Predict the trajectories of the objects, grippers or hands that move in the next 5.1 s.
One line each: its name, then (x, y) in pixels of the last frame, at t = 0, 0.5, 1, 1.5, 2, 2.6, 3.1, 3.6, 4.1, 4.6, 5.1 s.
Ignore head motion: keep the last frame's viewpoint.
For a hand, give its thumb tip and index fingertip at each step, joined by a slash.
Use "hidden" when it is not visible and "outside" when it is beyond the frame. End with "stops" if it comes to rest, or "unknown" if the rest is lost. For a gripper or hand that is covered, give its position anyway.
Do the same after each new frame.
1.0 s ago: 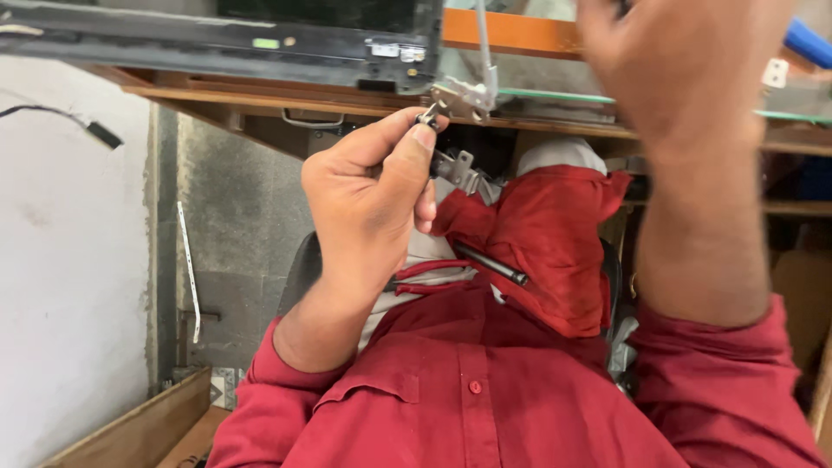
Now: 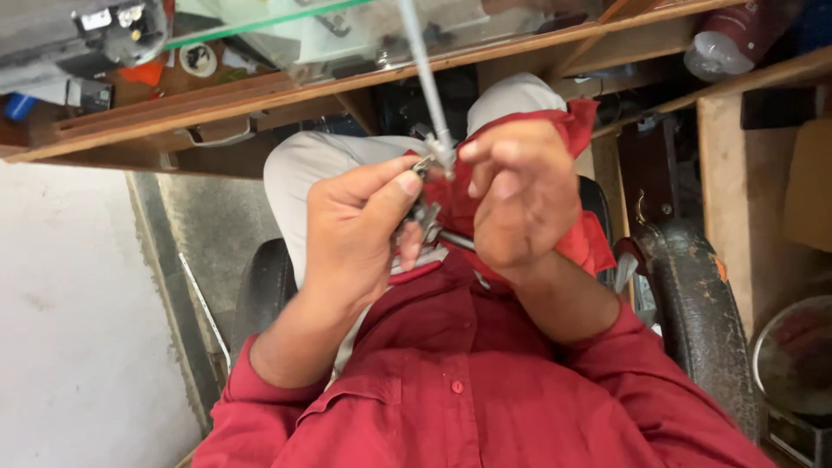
metal laptop hinge with long arm: (437, 153) (486, 139) (460, 97) (478, 113) (475, 122) (468, 105) (496, 116) (519, 154) (511, 135) (509, 132) (502, 139)
left hand: (411, 180)/(429, 170) (446, 164)/(464, 150) (425, 129)/(441, 111) (427, 140)/(405, 108) (428, 151)/(395, 118) (422, 138)/(420, 117) (453, 156)/(471, 135) (478, 167)/(498, 156) (478, 143)/(500, 133) (472, 147)/(494, 133) (463, 156)/(481, 137)
right hand: (513, 173)/(515, 131) (750, 87)/(785, 27) (553, 137)/(553, 45) (480, 133)/(510, 82) (471, 138)/(514, 60) (460, 117)/(511, 34) (477, 140)/(512, 60) (495, 184)/(525, 100) (489, 159)/(523, 63) (486, 163)/(531, 57) (491, 161)/(520, 75)

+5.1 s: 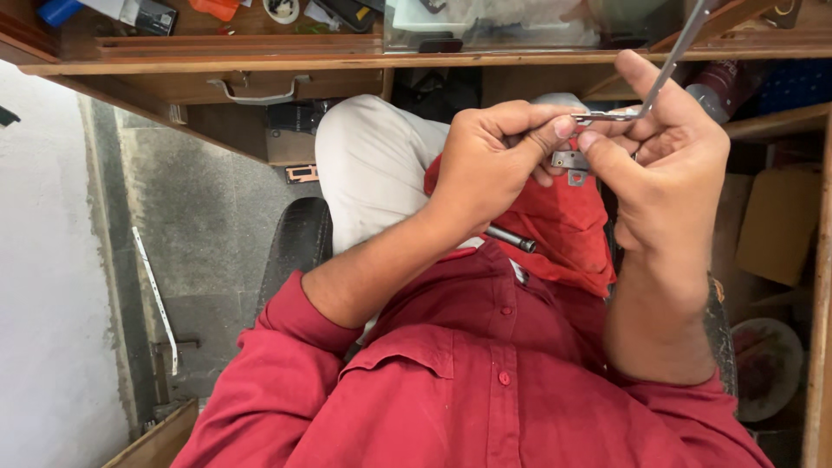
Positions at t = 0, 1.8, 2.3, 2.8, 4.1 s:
metal laptop hinge with long arm: (603, 117) (469, 87) (463, 90) (477, 103) (602, 130)
left hand: (565, 127)/(579, 115) (441, 111)/(449, 93) (434, 114)/(442, 93) (445, 125)/(455, 110) (568, 136)/(578, 132)

